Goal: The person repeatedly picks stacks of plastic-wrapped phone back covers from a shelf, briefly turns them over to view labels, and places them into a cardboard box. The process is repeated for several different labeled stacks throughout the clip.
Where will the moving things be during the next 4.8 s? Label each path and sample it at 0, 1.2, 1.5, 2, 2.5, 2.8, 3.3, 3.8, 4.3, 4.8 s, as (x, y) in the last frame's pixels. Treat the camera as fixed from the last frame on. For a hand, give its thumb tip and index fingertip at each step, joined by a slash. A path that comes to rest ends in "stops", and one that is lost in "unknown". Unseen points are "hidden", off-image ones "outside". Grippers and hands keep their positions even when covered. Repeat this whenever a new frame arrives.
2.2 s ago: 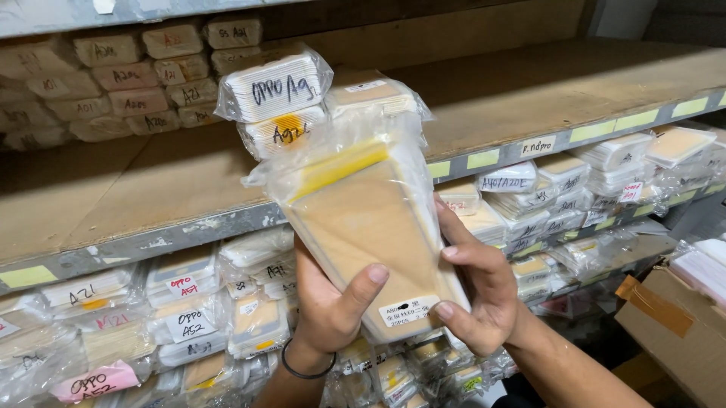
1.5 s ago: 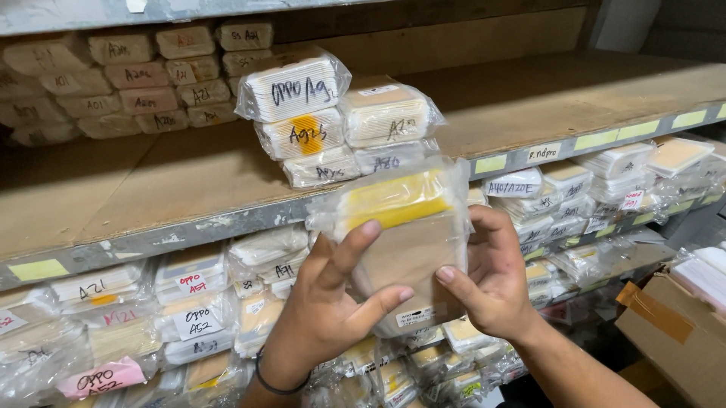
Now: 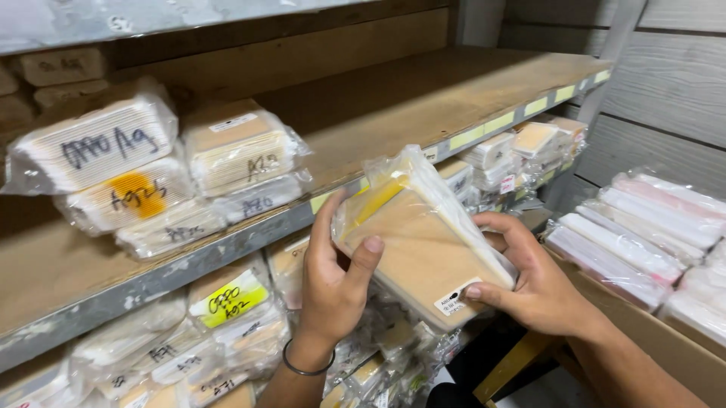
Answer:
wrapped beige cover pack with yellow strip: (422, 244) (693, 208) outside outside outside outside outside outside outside outside
left hand: (374, 238)/(346, 190) (618, 189)/(612, 122) (685, 182)/(712, 131) outside outside outside outside outside outside outside
right hand: (469, 291)/(472, 222) outside outside outside outside outside outside outside outside outside

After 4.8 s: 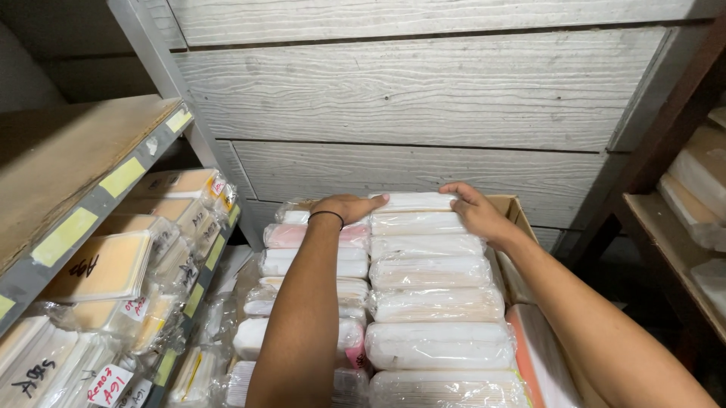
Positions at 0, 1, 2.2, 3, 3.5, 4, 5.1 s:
wrapped beige cover pack with yellow strip: (414, 202) (438, 204) stops
left hand: (390, 194)/(359, 208) (292, 176)/(284, 182) unknown
right hand: (455, 206)/(438, 189) (457, 207)/(453, 183) unknown

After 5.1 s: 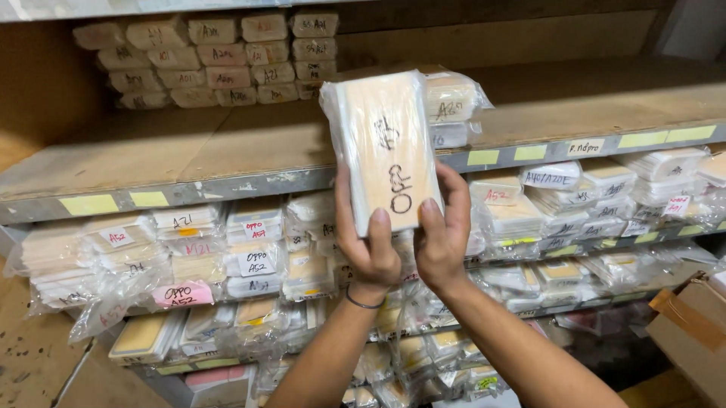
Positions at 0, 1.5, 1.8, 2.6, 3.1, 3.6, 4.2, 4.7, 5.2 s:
wrapped cover pack marked OPPO A9: (386, 153) outside outside outside outside outside outside outside outside
left hand: (379, 209)/(343, 160) outside/(710, 144) outside outside outside outside outside outside outside
right hand: (430, 199)/(436, 164) outside outside outside outside outside outside outside outside

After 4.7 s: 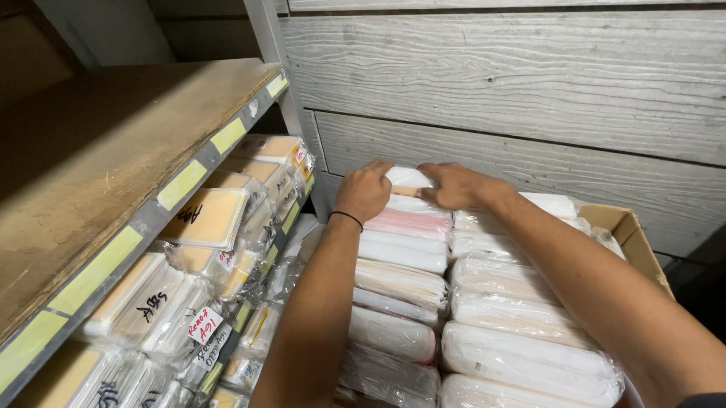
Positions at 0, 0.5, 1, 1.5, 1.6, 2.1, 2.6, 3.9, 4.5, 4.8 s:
wrapped cover pack marked OPPO A9: (406, 181) (404, 185) (405, 188) (408, 187) (403, 189) (410, 198) stops
left hand: (384, 177)/(394, 165) (393, 185)/(392, 175) (399, 192)/(396, 178) (400, 190)/(395, 170) (392, 202)/(387, 177) (225, 332)/(204, 270) unknown
right hand: (417, 193)/(415, 173) (413, 191)/(416, 180) (413, 195)/(416, 179) (420, 192)/(418, 175) (420, 193)/(420, 175) (369, 228)/(365, 185) outside unknown

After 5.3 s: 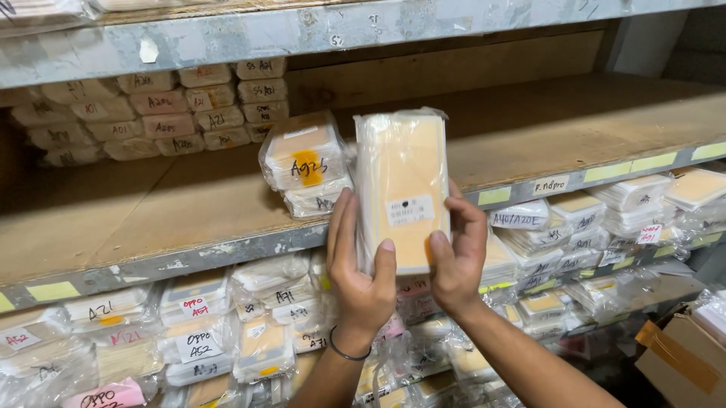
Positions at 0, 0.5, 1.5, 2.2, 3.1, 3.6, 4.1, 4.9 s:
wrapped beige cover pack marked A20: (403, 190) (401, 215) (401, 236) (601, 270) outside hidden outside outside
left hand: (384, 242)/(353, 198) (388, 270)/(354, 226) (402, 264)/(383, 226) (608, 299)/(575, 246) outside outside outside outside
right hand: (433, 231)/(444, 201) (437, 264)/(449, 234) (455, 290)/(459, 229) (640, 348)/(675, 285) unknown

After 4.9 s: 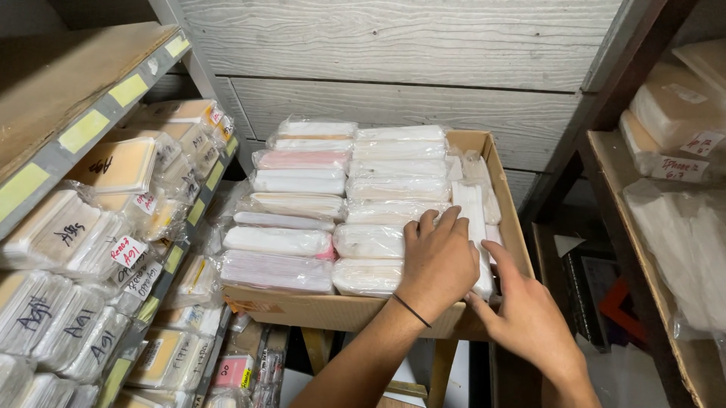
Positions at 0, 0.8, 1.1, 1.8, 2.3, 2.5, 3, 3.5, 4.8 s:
wrapped beige cover pack marked A20: (472, 232) (491, 243) (490, 246) hidden hidden hidden hidden hidden hidden
left hand: (470, 246)/(462, 224) (472, 242)/(461, 214) (448, 254)/(436, 225) outside unknown
right hand: (469, 295)/(484, 242) (493, 288)/(522, 253) (484, 287)/(508, 252) outside/(228, 362) outside unknown

